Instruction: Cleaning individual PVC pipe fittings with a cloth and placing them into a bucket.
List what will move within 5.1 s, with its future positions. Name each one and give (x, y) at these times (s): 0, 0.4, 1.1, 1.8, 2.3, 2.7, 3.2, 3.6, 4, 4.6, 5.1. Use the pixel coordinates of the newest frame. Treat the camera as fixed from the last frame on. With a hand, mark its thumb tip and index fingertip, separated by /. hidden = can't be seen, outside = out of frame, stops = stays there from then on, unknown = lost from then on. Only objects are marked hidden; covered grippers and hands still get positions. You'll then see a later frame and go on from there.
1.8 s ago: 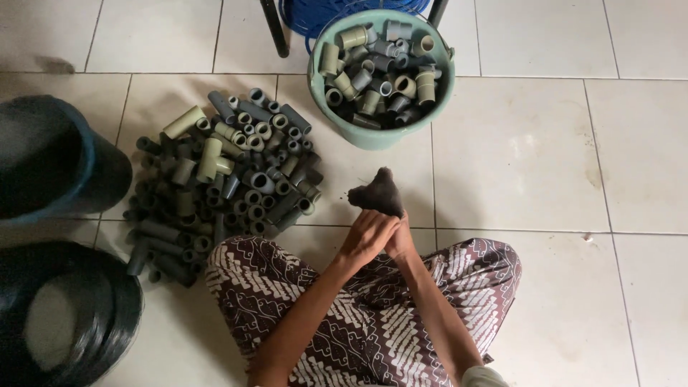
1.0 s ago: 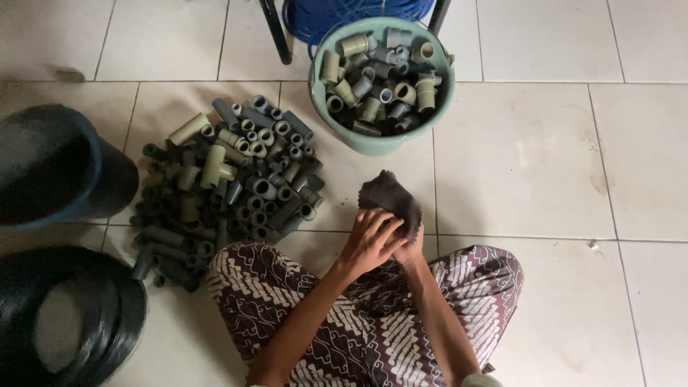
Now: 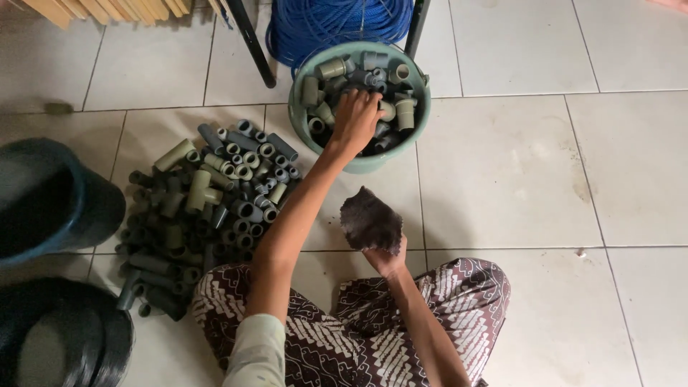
dark brown cloth: (372, 221) (371, 220) (362, 240) (363, 238) (361, 228) (362, 239) (358, 236) (360, 242) (359, 232) (357, 245) (360, 234)
beige threaded PVC fitting: (405, 114) (352, 162) (355, 232) (352, 231) (345, 227) (347, 225) (341, 227) (349, 229) (342, 227) (348, 228) (343, 226)
left hand: (382, 111)/(376, 98) (349, 177)/(342, 163) (356, 236)/(348, 214) (361, 233)/(354, 229) (350, 224)/(346, 223) (355, 222)/(350, 223) (353, 219)/(345, 217) (354, 223)/(359, 209) (351, 221)/(348, 213) (352, 222)/(356, 207) (350, 219)/(346, 213)
right hand: (393, 220)/(368, 209) (390, 223)/(372, 211) (357, 256)/(353, 250) (367, 237)/(360, 239) (353, 236)/(352, 236) (361, 232)/(358, 236) (351, 239)/(351, 242) (366, 232)/(369, 241) (348, 239)/(352, 250) (359, 233)/(357, 248) (344, 242)/(354, 246)

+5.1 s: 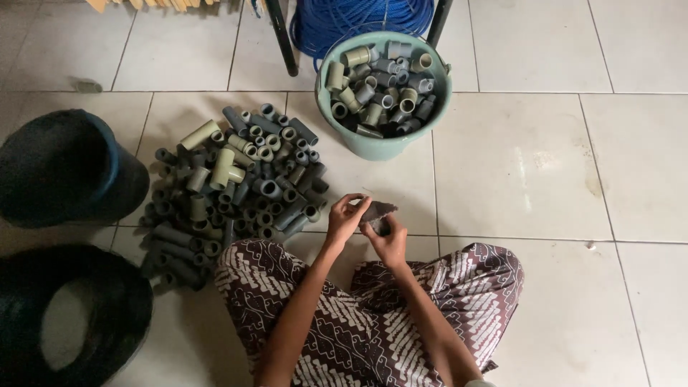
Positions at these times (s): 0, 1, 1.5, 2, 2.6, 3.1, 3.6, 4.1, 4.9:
dark brown cloth: (378, 214) (377, 215) (387, 196) (384, 195) (385, 211) (383, 224) (379, 220) stops
left hand: (369, 199)/(364, 195) (357, 192)/(355, 193) (384, 227)/(373, 212) (379, 218)/(373, 211) (359, 200)/(357, 182) (378, 211)/(378, 198) (373, 207)/(366, 207) (366, 204)/(362, 207) (367, 202)/(373, 197)
right hand: (362, 221)/(372, 226) (380, 208)/(373, 214) (393, 212)/(386, 205) (388, 210)/(388, 205) (366, 220)/(365, 212) (371, 219)/(368, 214) (367, 219)/(366, 234) (370, 220)/(367, 218) (369, 218)/(369, 225)

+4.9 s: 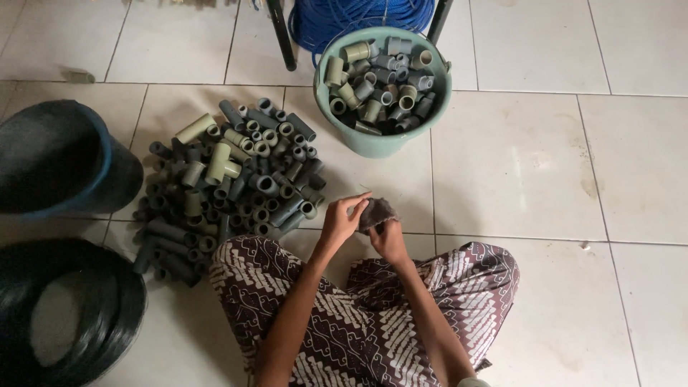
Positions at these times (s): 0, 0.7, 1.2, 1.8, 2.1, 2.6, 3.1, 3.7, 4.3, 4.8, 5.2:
dark brown cloth: (377, 215) (376, 217) (377, 212) (380, 210) (380, 206) (383, 203) (387, 210) (393, 210) (395, 206) stops
beige threaded PVC fitting: (362, 206) (365, 205) (361, 203) (365, 200) (361, 196) (362, 200) (366, 205) (372, 206) (376, 205) stops
left hand: (367, 200)/(373, 194) (369, 200)/(377, 190) (369, 197)/(365, 195) (370, 201)/(366, 188) (370, 199)/(351, 186) (369, 197)/(355, 187) (370, 211)/(374, 195) (371, 205)/(368, 202) (372, 215)/(375, 193) (375, 209)/(371, 198) (373, 208)/(369, 194)
right hand: (369, 216)/(369, 223) (377, 214)/(368, 219) (373, 214)/(370, 212) (371, 210)/(373, 219) (371, 210)/(370, 213) (373, 212)/(370, 209) (370, 218)/(369, 213) (378, 213)/(379, 203) (386, 216)/(380, 210) (379, 206)/(375, 204) (386, 215)/(381, 202)

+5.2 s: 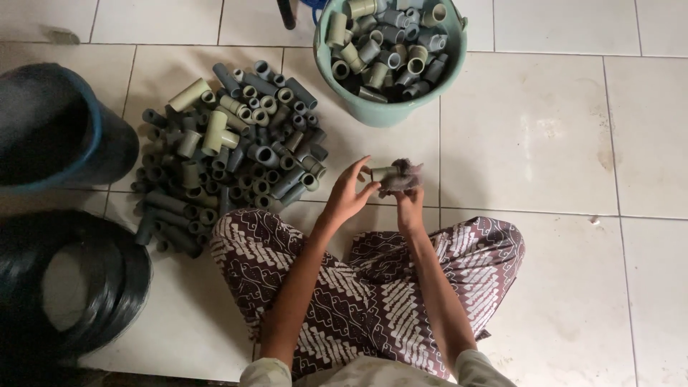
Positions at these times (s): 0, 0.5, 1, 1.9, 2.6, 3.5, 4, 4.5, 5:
beige threaded PVC fitting: (382, 174) (379, 179) (377, 175) (382, 172) (384, 173) (374, 168) (386, 180) (366, 169) (374, 171)
left hand: (377, 181)/(373, 165) (377, 187)/(377, 174) (375, 179)/(373, 171) (379, 180)/(375, 167) (384, 184)/(378, 173) (379, 179)/(375, 170) (389, 186)/(377, 186) (359, 170)/(354, 171) (373, 177)/(363, 179)
right hand: (390, 187)/(386, 173) (384, 187)/(379, 178) (382, 185)/(383, 173) (386, 183)/(387, 170) (401, 176)/(396, 173) (382, 180)/(377, 181) (401, 172)/(403, 190) (422, 185)/(422, 196) (383, 189)/(386, 181)

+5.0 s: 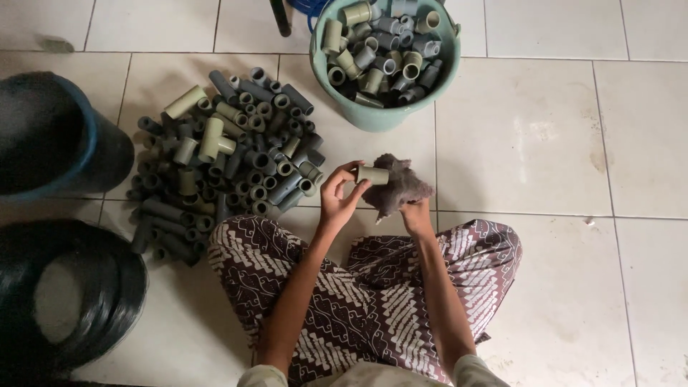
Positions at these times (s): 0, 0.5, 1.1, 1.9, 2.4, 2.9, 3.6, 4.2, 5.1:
beige threaded PVC fitting: (372, 176) (378, 185) (381, 180) (384, 178) (384, 178) (376, 183) (377, 180) (391, 178) (369, 181)
left hand: (371, 182)/(360, 184) (367, 190)/(379, 173) (374, 189)/(373, 173) (375, 187)/(372, 169) (372, 190)/(382, 180) (366, 176)/(372, 191) (367, 176)/(371, 181) (382, 194)/(380, 175) (369, 181)/(363, 162)
right hand: (381, 194)/(383, 185) (381, 199)/(382, 184) (388, 189)/(389, 173) (392, 193)/(388, 182) (389, 190)/(386, 186) (387, 188)/(382, 183) (390, 186)/(391, 170) (401, 177)/(390, 170) (375, 197)/(391, 182)

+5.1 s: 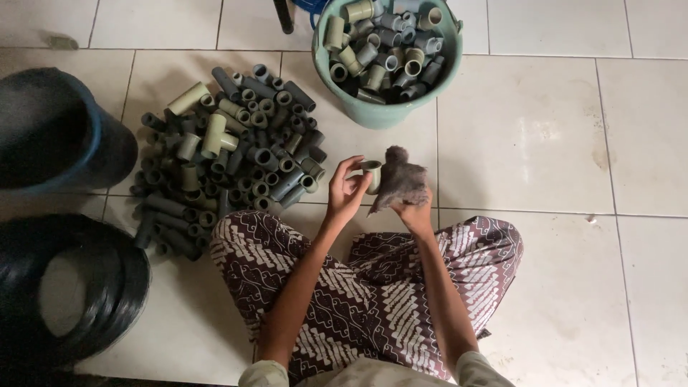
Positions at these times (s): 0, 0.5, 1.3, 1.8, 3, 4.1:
dark brown cloth: (400, 181) (393, 182) (389, 191) (384, 208) (386, 215) (394, 182)
beige threaded PVC fitting: (370, 176) (380, 179) (376, 177) (381, 189) (378, 190) (353, 172)
left hand: (370, 176)/(364, 157) (383, 184)/(380, 166) (376, 179)/(374, 174) (380, 191)/(381, 183) (384, 190)/(381, 187) (355, 166)/(352, 157)
right hand: (376, 192)/(392, 177) (374, 194)/(369, 200) (367, 192)/(367, 204) (377, 179)/(374, 188) (395, 188)/(370, 191) (376, 191)/(384, 175)

